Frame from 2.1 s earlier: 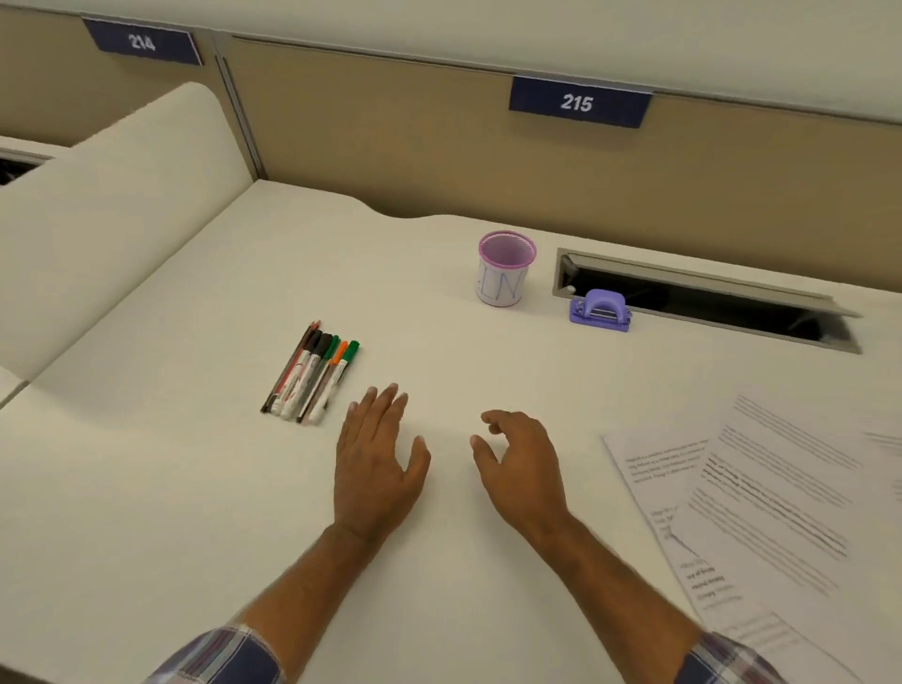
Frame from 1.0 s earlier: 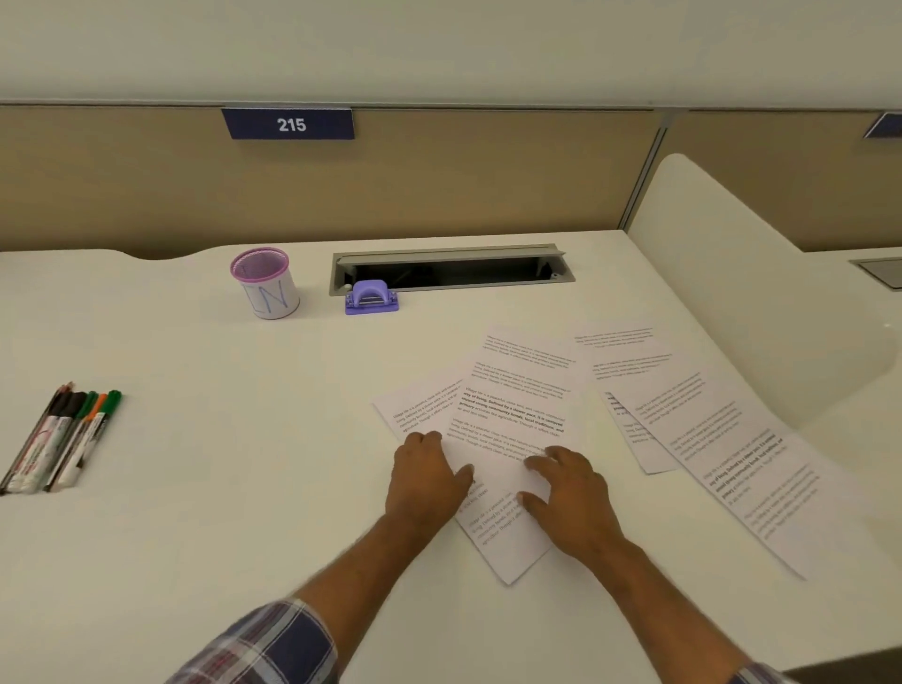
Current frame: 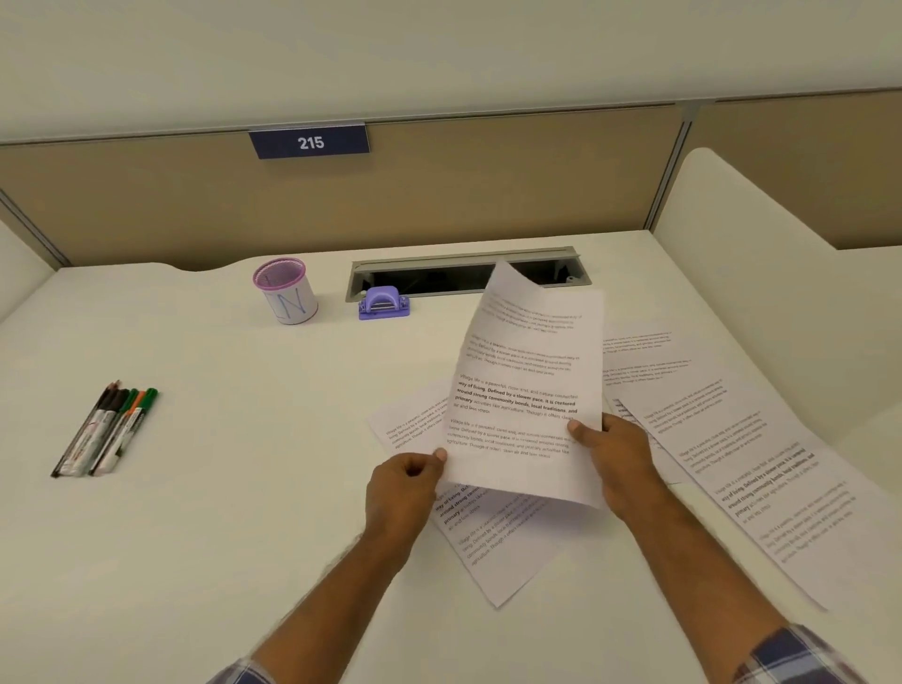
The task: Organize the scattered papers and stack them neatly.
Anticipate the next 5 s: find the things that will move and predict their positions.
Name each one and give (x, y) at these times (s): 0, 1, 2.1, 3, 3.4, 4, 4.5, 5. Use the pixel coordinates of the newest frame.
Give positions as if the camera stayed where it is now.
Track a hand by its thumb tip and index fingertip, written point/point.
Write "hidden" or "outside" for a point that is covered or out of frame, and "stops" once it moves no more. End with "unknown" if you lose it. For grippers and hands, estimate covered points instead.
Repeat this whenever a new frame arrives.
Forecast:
printed paper sheet: (527, 388) (509, 445) (476, 442) (486, 436) (478, 434) (476, 438) (480, 446) (466, 486)
printed paper sheet: (761, 472) (761, 472) (761, 472) (721, 424) (691, 406) (692, 409) (614, 406) (523, 436)
left hand: (439, 449)/(440, 470) (426, 453)/(449, 473) (443, 438)/(442, 425) (448, 439)/(447, 427) (438, 435)/(439, 424) (432, 442)/(438, 429) (434, 450)/(442, 435) (467, 418)/(473, 413)
right hand: (568, 426)/(568, 417) (563, 460)/(563, 462) (603, 436)/(613, 425) (671, 379)/(668, 391) (602, 380)/(619, 386) (620, 404)/(612, 399) (566, 402)/(571, 411) (475, 422)/(466, 430)

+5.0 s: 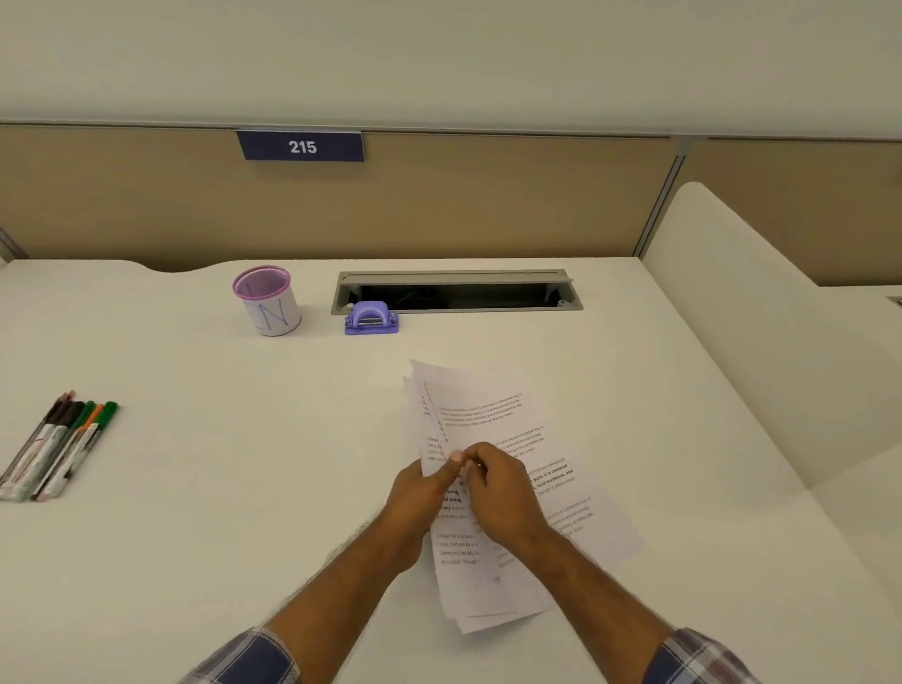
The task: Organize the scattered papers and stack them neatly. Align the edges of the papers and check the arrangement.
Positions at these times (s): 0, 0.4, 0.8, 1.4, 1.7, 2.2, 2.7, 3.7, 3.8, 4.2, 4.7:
printed paper sheet: (459, 529) (433, 542) hidden hidden hidden hidden hidden hidden hidden hidden hidden
printed paper sheet: (519, 472) (492, 470) (472, 480) (440, 387) (448, 421) (453, 423) (412, 377) (447, 416) (447, 401) (450, 445) (456, 430)
printed paper sheet: hidden (463, 353) (450, 316) (439, 210) hidden hidden hidden hidden hidden hidden hidden
left hand: (461, 451)/(465, 445) (434, 468)/(440, 461) (401, 418)/(426, 425) (412, 388)/(417, 360) (404, 386)/(411, 355) (409, 389)/(414, 373) (348, 373)/(347, 349) (336, 403)/(341, 385) (348, 415)/(344, 390) (366, 456)/(368, 435) (369, 453)/(369, 443)
right hand: (468, 455)/(458, 463) (502, 455)/(518, 432) (512, 437)/(506, 423) (499, 382)/(501, 355) (499, 386)/(503, 352) (497, 412)/(500, 387) (532, 426)/(516, 399) (534, 399)/(540, 376) (536, 390)/(543, 366) (526, 454)/(530, 432) (531, 452)/(531, 433)

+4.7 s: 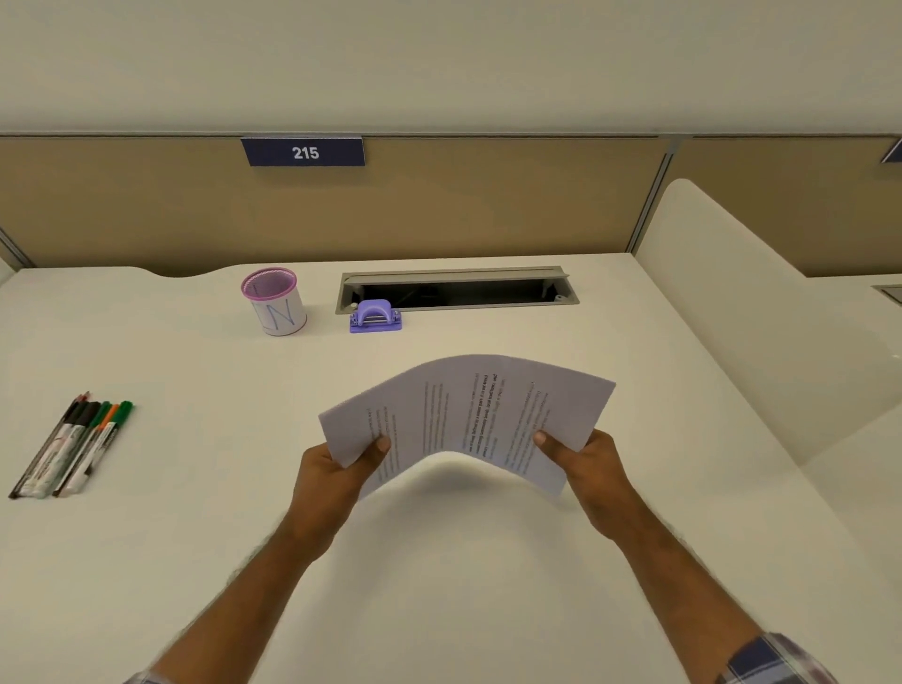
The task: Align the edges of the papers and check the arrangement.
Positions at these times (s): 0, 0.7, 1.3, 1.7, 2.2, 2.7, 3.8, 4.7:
printed paper sheet: (465, 412) (432, 402) (448, 389) (485, 387) (461, 386) (462, 403) (436, 377) (453, 389)
left hand: (382, 438)/(381, 429) (364, 423)/(368, 412) (386, 435)/(384, 414) (361, 407)/(342, 380) (414, 379)/(425, 358) (429, 413)/(432, 396) (403, 412)/(402, 400) (375, 401)/(375, 376)
right hand: (535, 434)/(535, 417) (566, 416)/(550, 410) (504, 407)/(502, 373) (520, 409)/(521, 373) (508, 399)/(500, 375) (509, 415)/(504, 404) (511, 442)/(514, 418) (528, 423)/(532, 392)

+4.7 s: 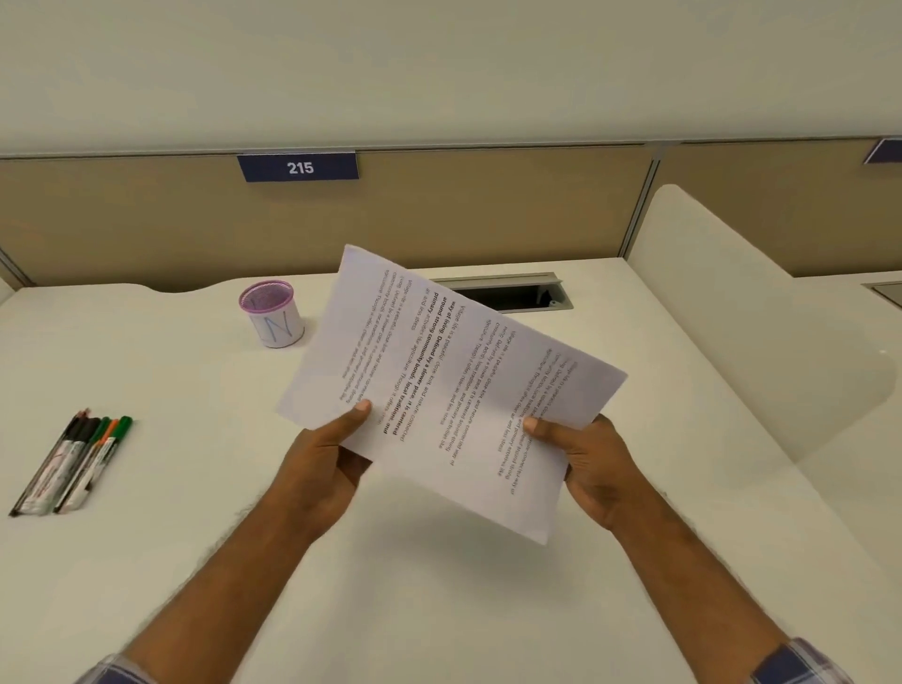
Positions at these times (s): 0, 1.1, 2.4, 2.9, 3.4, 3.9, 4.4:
printed paper sheet: (448, 394) (461, 443) (455, 403) (461, 429) (471, 433) (463, 424) (465, 418)
left hand: (371, 408)/(371, 384) (380, 466)/(381, 443) (415, 460)/(409, 441) (379, 406)/(400, 403) (401, 420)/(410, 415) (404, 410)/(410, 410) (378, 330)/(375, 322)
right hand: (523, 425)/(526, 395) (533, 465)/(535, 436) (478, 415)/(484, 390) (493, 433)/(487, 406) (500, 438)/(499, 416) (497, 418)/(494, 405) (494, 413)/(493, 404)

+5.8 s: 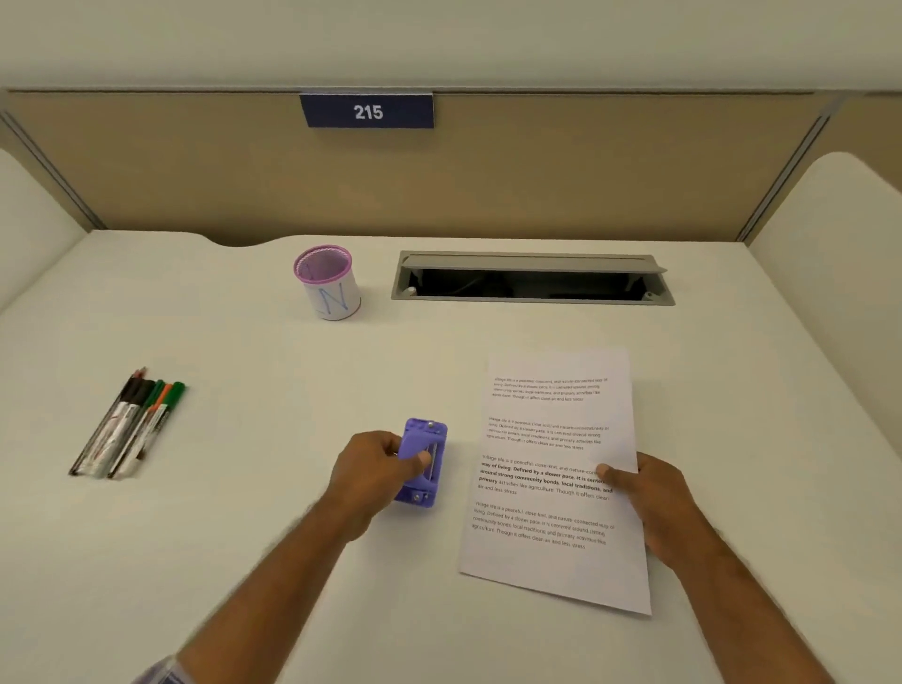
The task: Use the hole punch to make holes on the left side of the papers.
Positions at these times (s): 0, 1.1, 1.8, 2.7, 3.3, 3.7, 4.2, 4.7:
purple hole punch: (421, 461) (444, 519) stops
printed paper sheet: (557, 472) (564, 533) (553, 528) (534, 517) (532, 525) stops
left hand: (425, 461)/(414, 467) (446, 499)/(425, 488) (446, 504)/(434, 500) (448, 502)/(436, 501) (445, 480)/(426, 479) (454, 425)/(428, 424) (436, 434)/(417, 425) (435, 438)/(419, 427)
right hand: (594, 471)/(594, 458) (606, 537)/(603, 520) (590, 526)/(586, 509) (573, 519)/(571, 506) (572, 523)/(571, 511) (569, 523)/(569, 513) (567, 522)/(568, 509) (566, 518)/(564, 505)

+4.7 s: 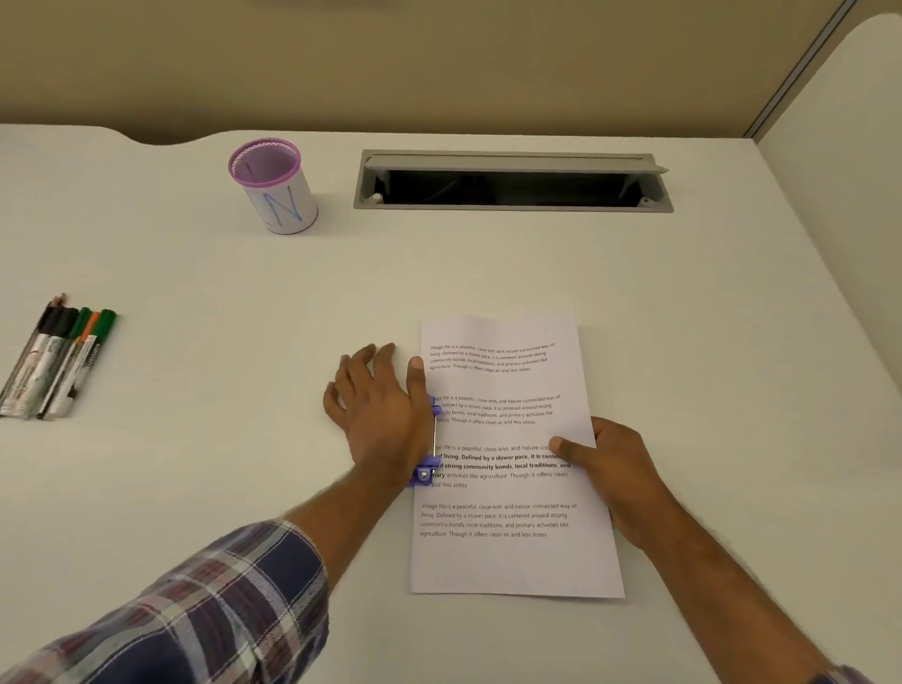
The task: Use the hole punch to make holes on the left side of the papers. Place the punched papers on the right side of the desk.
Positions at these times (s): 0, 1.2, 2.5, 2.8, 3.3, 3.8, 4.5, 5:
purple hole punch: (421, 444) (428, 453) (423, 456) (432, 493) (432, 493) (432, 493) (432, 493) hidden
printed paper sheet: (507, 448) (505, 452) (564, 428) (580, 395) (662, 300) (681, 363) (631, 362) (554, 233)
left hand: (409, 363)/(391, 352) (409, 365)/(392, 353) (412, 421)/(395, 410) (455, 389)/(417, 353) (546, 296)/(563, 280) (609, 337)/(623, 310) (561, 369)/(570, 358) (517, 296)/(503, 258)
right hand: (548, 441)/(547, 427) (551, 445)/(550, 432) (610, 426)/(606, 405) (639, 399)/(630, 371) (731, 348)/(728, 310) (733, 362)/(749, 345) (671, 398)/(679, 380) (691, 391)/(665, 356)

